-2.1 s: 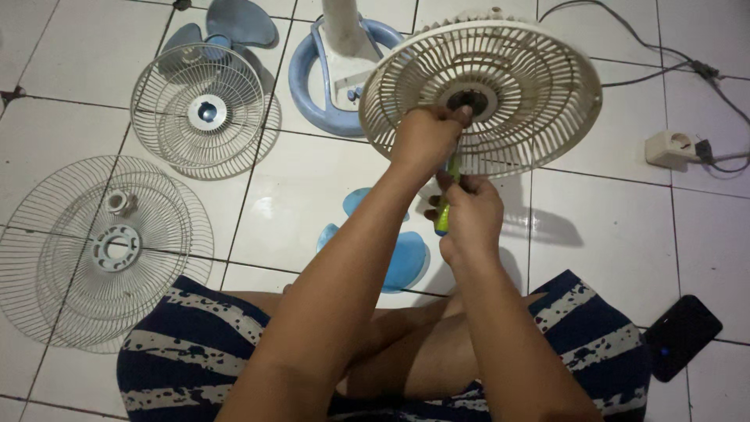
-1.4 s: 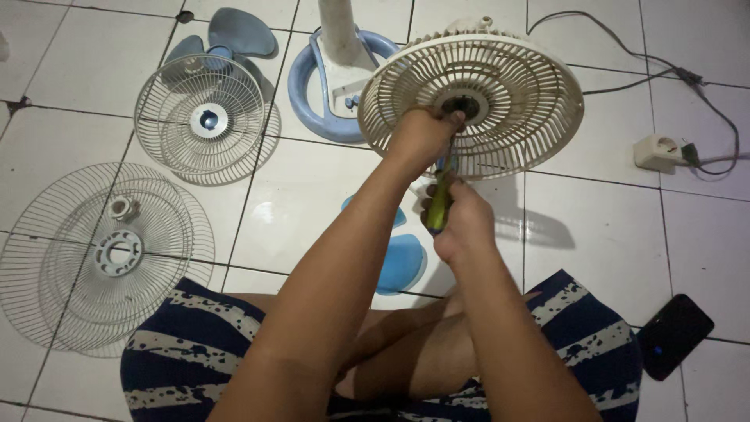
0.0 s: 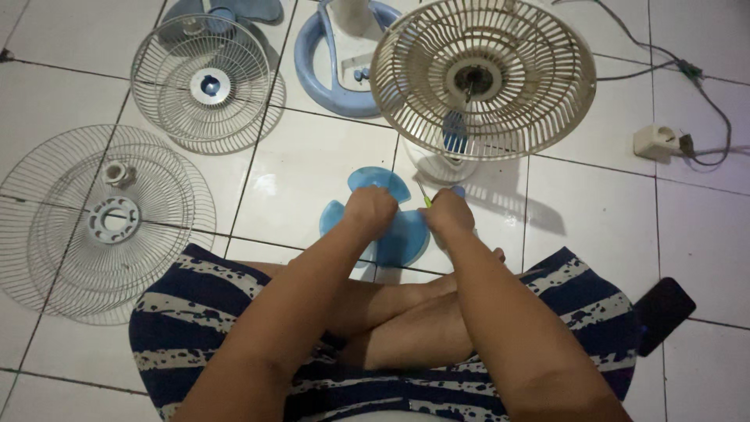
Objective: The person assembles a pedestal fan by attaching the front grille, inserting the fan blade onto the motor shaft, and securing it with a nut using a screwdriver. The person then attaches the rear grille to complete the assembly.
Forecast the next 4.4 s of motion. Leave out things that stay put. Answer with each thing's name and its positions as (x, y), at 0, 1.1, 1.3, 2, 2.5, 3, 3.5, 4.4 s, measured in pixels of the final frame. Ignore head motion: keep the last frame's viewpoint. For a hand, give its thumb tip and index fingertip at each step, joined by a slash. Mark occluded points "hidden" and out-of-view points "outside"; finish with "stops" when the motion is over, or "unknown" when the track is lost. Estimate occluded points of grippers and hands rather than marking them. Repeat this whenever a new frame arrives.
green-handled screwdriver: (428, 203) (448, 208) stops
translucent blue fan blade: (375, 223) (479, 115) (469, 102) (478, 103) (484, 76) (481, 82) (478, 82) (471, 76)
left hand: (381, 215)/(382, 214) (420, 134)/(391, 107) (424, 140)/(414, 122) (430, 182)/(435, 169) (423, 157)/(429, 140) (423, 161)/(429, 147) (433, 155)/(443, 147) (404, 138)/(387, 122)
right hand: (420, 211)/(435, 207) (526, 139)/(531, 122) (508, 161)/(510, 142) (494, 170)/(484, 139) (485, 168)/(468, 143) (509, 176)/(496, 127) (474, 153)/(483, 122) (477, 164)/(488, 127)

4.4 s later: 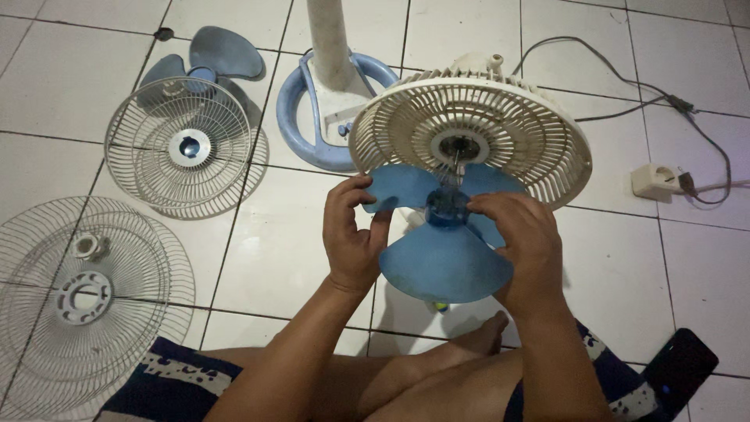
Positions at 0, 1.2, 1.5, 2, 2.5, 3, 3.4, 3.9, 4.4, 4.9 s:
translucent blue fan blade: (446, 210) (457, 180) (459, 179) (464, 179) (465, 176) (466, 171) (464, 171) (470, 166) (477, 179) (478, 177)
white fan body with plastic rear grille: (461, 147) (461, 147) (461, 147) (461, 147) (461, 147) (461, 147) (461, 147) (461, 147) (491, 159) (491, 156)
left hand: (388, 207)/(369, 194) (404, 171)/(371, 138) (413, 175)/(382, 138) (420, 183)/(387, 142) (410, 173)/(387, 139) (423, 181)/(387, 134) (432, 187)/(390, 132) (477, 169)/(470, 101) (467, 158)/(478, 72) (475, 150)/(470, 78)
right hand: (464, 239)/(472, 204) (476, 199)/(486, 186) (481, 196)/(492, 184) (484, 194)/(496, 182) (484, 191)/(495, 180) (483, 186)/(491, 174) (485, 185)/(487, 173) (479, 189)/(487, 178) (473, 183)/(490, 177) (471, 180)/(487, 176)

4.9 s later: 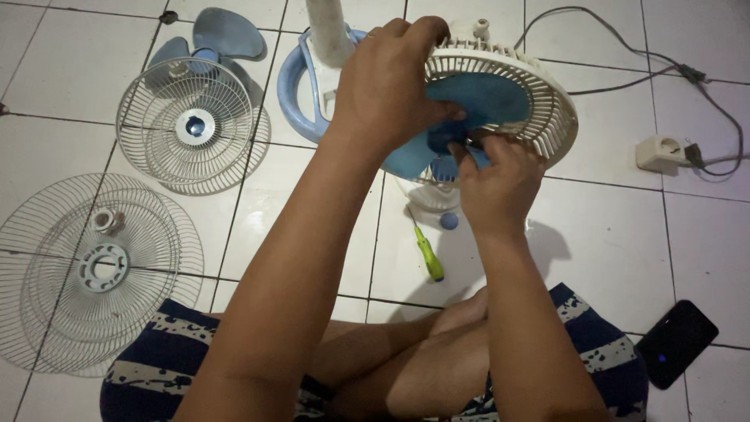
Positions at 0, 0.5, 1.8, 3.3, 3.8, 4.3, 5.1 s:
translucent blue fan blade: (448, 134) (449, 138) (447, 133) (462, 127) stops
left hand: (454, 112)/(440, 35) (450, 115)/(440, 38) (449, 105)/(439, 41) (491, 68)/(443, 42) (470, 28)/(452, 42) (474, 30)/(452, 46) (475, 32)/(450, 41)
right hand: (454, 146)/(470, 140) (459, 151)/(471, 146) (465, 143)/(472, 136) (469, 144)/(480, 134) (407, 217)/(417, 208) (415, 213)/(425, 192) (425, 185)/(462, 134)

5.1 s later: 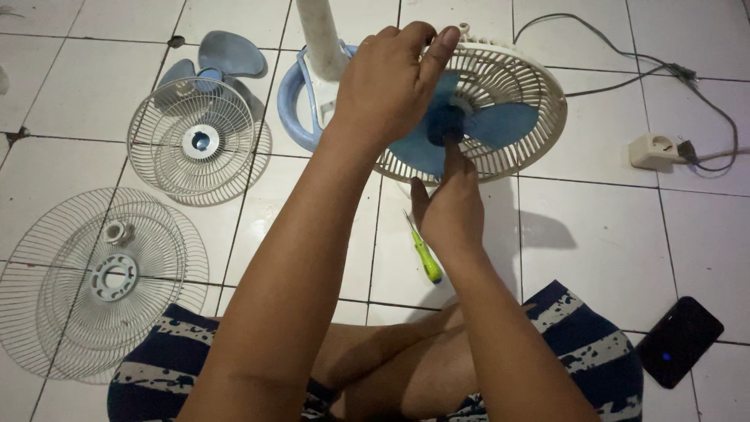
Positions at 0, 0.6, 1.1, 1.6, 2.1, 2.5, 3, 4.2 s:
small blue blade nut: hidden hidden hidden hidden hidden (440, 218) hidden (453, 197)
white fan body with plastic rear grille: (457, 113) (453, 113) (453, 114) (451, 116) (451, 118) (445, 108) stops
left hand: (452, 33)/(432, 44) (450, 33)/(433, 44) (448, 31)/(434, 45) (449, 34)/(433, 47) (446, 37)/(433, 54) (414, 46)/(386, 15) (387, 170)/(387, 171) (384, 166)/(384, 164)
right hand: (417, 183)/(451, 133) (444, 180)/(475, 115) (436, 179)/(476, 125) (435, 179)/(467, 123) (416, 247)/(414, 238) (448, 224)/(444, 224) (435, 225)/(447, 207) (461, 195)/(453, 181)

